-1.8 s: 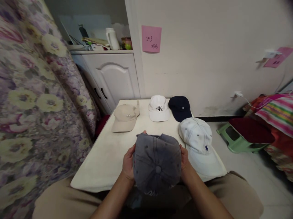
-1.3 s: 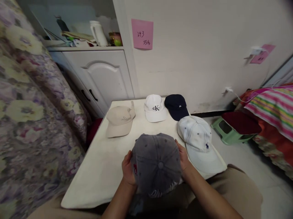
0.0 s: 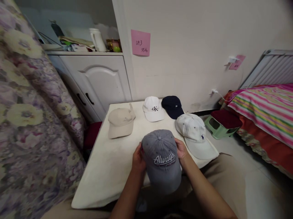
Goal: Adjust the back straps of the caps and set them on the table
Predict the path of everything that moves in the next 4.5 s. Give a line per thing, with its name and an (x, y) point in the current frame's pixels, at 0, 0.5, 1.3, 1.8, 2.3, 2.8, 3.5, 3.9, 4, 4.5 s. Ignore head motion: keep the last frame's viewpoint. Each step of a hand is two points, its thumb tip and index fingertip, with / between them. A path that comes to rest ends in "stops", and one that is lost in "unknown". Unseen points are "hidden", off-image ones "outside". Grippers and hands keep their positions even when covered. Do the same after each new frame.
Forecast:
gray "Always" baseball cap: (162, 161) (162, 159) (163, 167) (163, 166) (166, 168) (169, 171) (167, 150) (163, 129) (163, 135) (164, 134)
left hand: (144, 143)/(146, 141) (144, 143)/(147, 141) (147, 144)/(156, 141) (151, 145)/(155, 143) unknown
right hand: (172, 139)/(170, 138) (172, 137)/(169, 136) (185, 154)/(182, 153) (181, 190)/(179, 183) unknown

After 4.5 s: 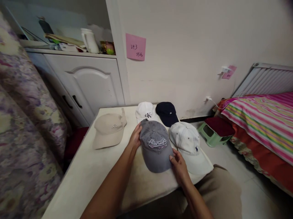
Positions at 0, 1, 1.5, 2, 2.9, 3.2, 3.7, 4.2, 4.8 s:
gray "Always" baseball cap: (156, 145) (155, 151) (157, 152) (160, 157) (163, 159) (166, 165) (160, 164) (157, 164) (157, 164)
beige baseball cap: (109, 130) (109, 130) (109, 130) (109, 130) (109, 130) (109, 130) (109, 130) (109, 130) (110, 141)
left hand: (144, 126)/(143, 122) (146, 150)/(146, 142) (148, 151)/(144, 142) (148, 154)/(144, 144) (152, 172)/(148, 158) (153, 174)/(150, 159) (151, 175)/(149, 164) (112, 151)/(110, 146) (107, 155)/(104, 147)
right hand: (170, 155)/(171, 148) (174, 163)/(173, 158) (176, 165)/(175, 163) (177, 165)/(176, 164) (179, 165)/(178, 164) (182, 165)/(180, 165) (180, 166)/(179, 165) (179, 168)/(179, 167) (180, 169)/(179, 166)

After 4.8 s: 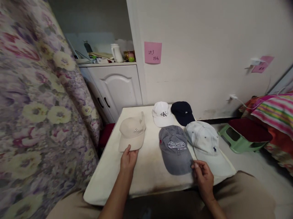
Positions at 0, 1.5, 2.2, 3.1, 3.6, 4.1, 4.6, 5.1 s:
beige baseball cap: (132, 133) (135, 187) (131, 163) (142, 205) outside outside outside outside
left hand: (130, 145)/(127, 138) (117, 175)/(117, 172) (103, 156)/(110, 147) (122, 186)/(125, 181) (127, 187)/(126, 193) (136, 187)/(133, 198) (141, 191)/(138, 205) (148, 198)/(143, 199)
right hand: (195, 164)/(195, 163) (156, 185)/(151, 178) (162, 153)/(154, 146) (178, 192)/(170, 179) (179, 197)/(175, 186) (156, 176)/(158, 175) (146, 192)/(146, 180) (141, 197)/(144, 182)

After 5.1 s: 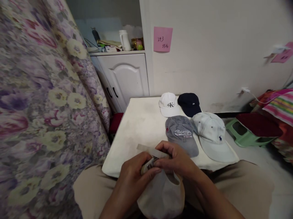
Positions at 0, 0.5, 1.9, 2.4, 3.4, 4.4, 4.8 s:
left hand: (159, 167)/(155, 169) (146, 162)/(146, 167) (148, 160)/(149, 163) (150, 165)/(149, 169) (149, 163)/(149, 166) (151, 164)/(151, 169) (152, 165)/(150, 170)
right hand: (154, 165)/(155, 156) (173, 140)/(171, 140) (156, 162)/(156, 159) (155, 161)/(155, 160) (158, 160)/(158, 164) (156, 163)/(158, 166) (158, 165)/(159, 167)

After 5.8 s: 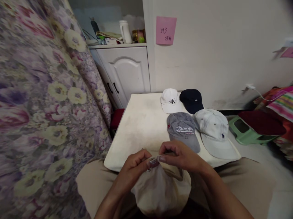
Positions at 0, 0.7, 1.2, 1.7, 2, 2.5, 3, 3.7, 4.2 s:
beige baseball cap: (162, 186) (162, 184) (164, 181) (165, 188) (165, 188) (167, 188) (169, 187) stops
left hand: (155, 159)/(151, 166) (155, 157)/(151, 165) (159, 154)/(153, 162) (159, 161)/(155, 168) (160, 161)/(157, 169) (164, 162)/(160, 170) stops
right hand: (160, 160)/(162, 161) (160, 162)/(163, 163) (166, 155)/(165, 157) (165, 160)/(166, 161) (165, 164)/(166, 162) (166, 164)/(168, 161) (168, 163)/(170, 162) (168, 162)/(170, 160) (169, 160)/(169, 157)

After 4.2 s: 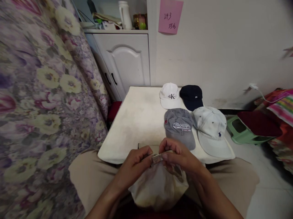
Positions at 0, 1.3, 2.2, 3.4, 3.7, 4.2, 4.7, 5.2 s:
beige baseball cap: (158, 182) (158, 181) (158, 181) (159, 183) (158, 183) (155, 185) (150, 184) (150, 183)
left hand: (155, 157)/(150, 165) (155, 157)/(150, 165) (155, 156)/(150, 165) (150, 162)/(152, 156) (148, 166)/(147, 162) (138, 165)/(144, 156) (142, 168)/(144, 158) (144, 163)/(144, 160)
right hand: (161, 157)/(162, 154) (160, 156)/(162, 154) (161, 163)/(162, 155) (155, 160)/(157, 157) (155, 161)/(156, 157) (150, 168)/(152, 161) (150, 158)/(154, 162) (150, 156)/(152, 161)

